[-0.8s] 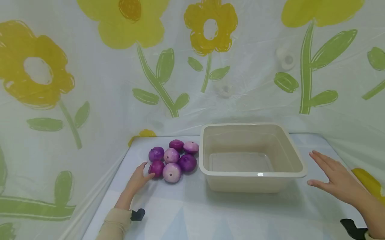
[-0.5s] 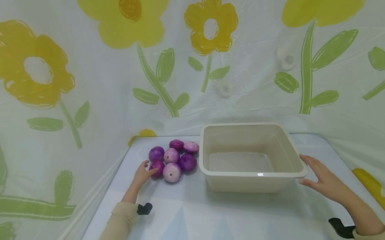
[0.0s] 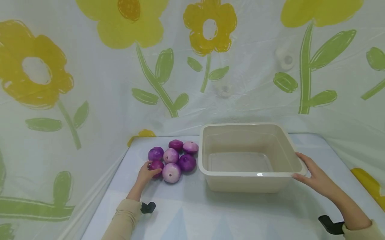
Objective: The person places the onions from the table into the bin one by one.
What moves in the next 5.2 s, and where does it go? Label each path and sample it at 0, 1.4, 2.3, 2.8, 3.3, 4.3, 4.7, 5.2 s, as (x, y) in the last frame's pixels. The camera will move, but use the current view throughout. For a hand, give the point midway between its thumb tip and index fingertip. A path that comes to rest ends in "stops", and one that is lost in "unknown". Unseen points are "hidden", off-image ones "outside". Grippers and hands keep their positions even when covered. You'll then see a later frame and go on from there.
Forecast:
magenta onion: (156, 168) (154, 155) (178, 122) (209, 122) (228, 128) (218, 168) stops
left hand: (154, 166) (153, 154) (178, 122) (211, 121) (230, 128) (204, 126) (183, 134) (172, 155)

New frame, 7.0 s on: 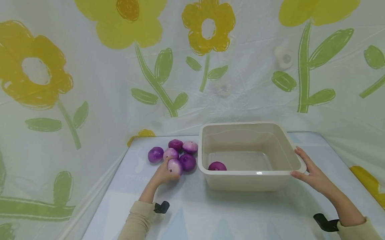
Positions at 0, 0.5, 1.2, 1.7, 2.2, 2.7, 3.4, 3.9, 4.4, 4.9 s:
large pale purple onion: (174, 168) (175, 156) (180, 135) (193, 121) (213, 120) (230, 123) (239, 166) stops
left hand: (174, 166) (175, 155) (179, 133) (192, 121) (213, 119) (230, 122) (218, 121) (183, 127) (177, 142) (180, 152)

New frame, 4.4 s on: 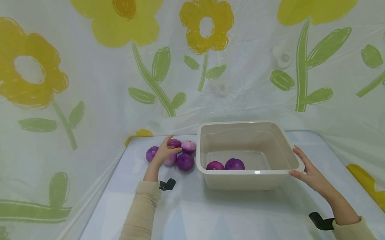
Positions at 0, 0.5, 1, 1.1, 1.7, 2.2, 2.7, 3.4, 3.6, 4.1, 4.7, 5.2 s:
dark purple onion with a pale underside: (185, 162) (185, 162) (186, 162) (187, 162) (188, 161) (186, 158) (179, 149) (175, 128) (177, 122) (192, 115) (217, 118) (225, 126)
left hand: (175, 142) (178, 152) (184, 159) (185, 160) (187, 161) (185, 157) (178, 148) (173, 126) (176, 120) (192, 113) (217, 115) (226, 124)

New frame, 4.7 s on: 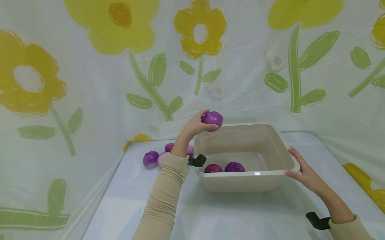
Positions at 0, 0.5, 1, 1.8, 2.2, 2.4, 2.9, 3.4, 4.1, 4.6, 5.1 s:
dark purple onion with a pale underside: (212, 121) (221, 128) (261, 168) stops
round pale purple onion: (162, 159) (162, 159) (162, 159) (162, 159) (162, 159) (162, 159) (167, 160) (168, 159) (168, 157) (169, 149) (166, 137)
left hand: (212, 118) (221, 126) (218, 127) (177, 134) (169, 146) (168, 151) (168, 159) (167, 160) (168, 158) (168, 149) (166, 136)

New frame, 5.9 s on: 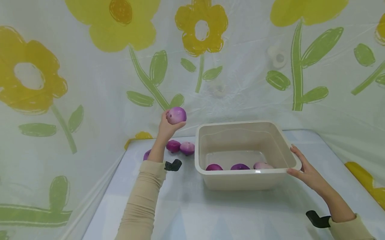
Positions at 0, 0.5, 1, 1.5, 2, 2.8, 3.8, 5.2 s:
round pale purple onion: (176, 116) (197, 113) (218, 118) (222, 122) (246, 155) stops
flat pale purple onion: (187, 149) (187, 149) (187, 149) (187, 149) (187, 149) (187, 149) (186, 151) (188, 116)
left hand: (176, 115) (197, 113) (217, 118) (222, 121) (211, 120) (187, 140) (187, 154) (188, 115)

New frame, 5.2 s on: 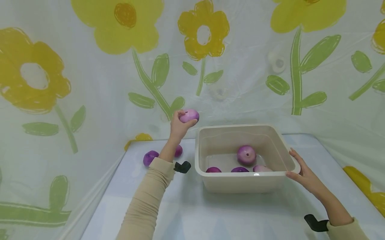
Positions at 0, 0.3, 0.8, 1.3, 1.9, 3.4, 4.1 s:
flat pale purple onion: (189, 117) (204, 121) (227, 161) stops
left hand: (190, 117) (205, 123) (217, 134) (197, 122) (153, 140) (148, 157) (165, 151)

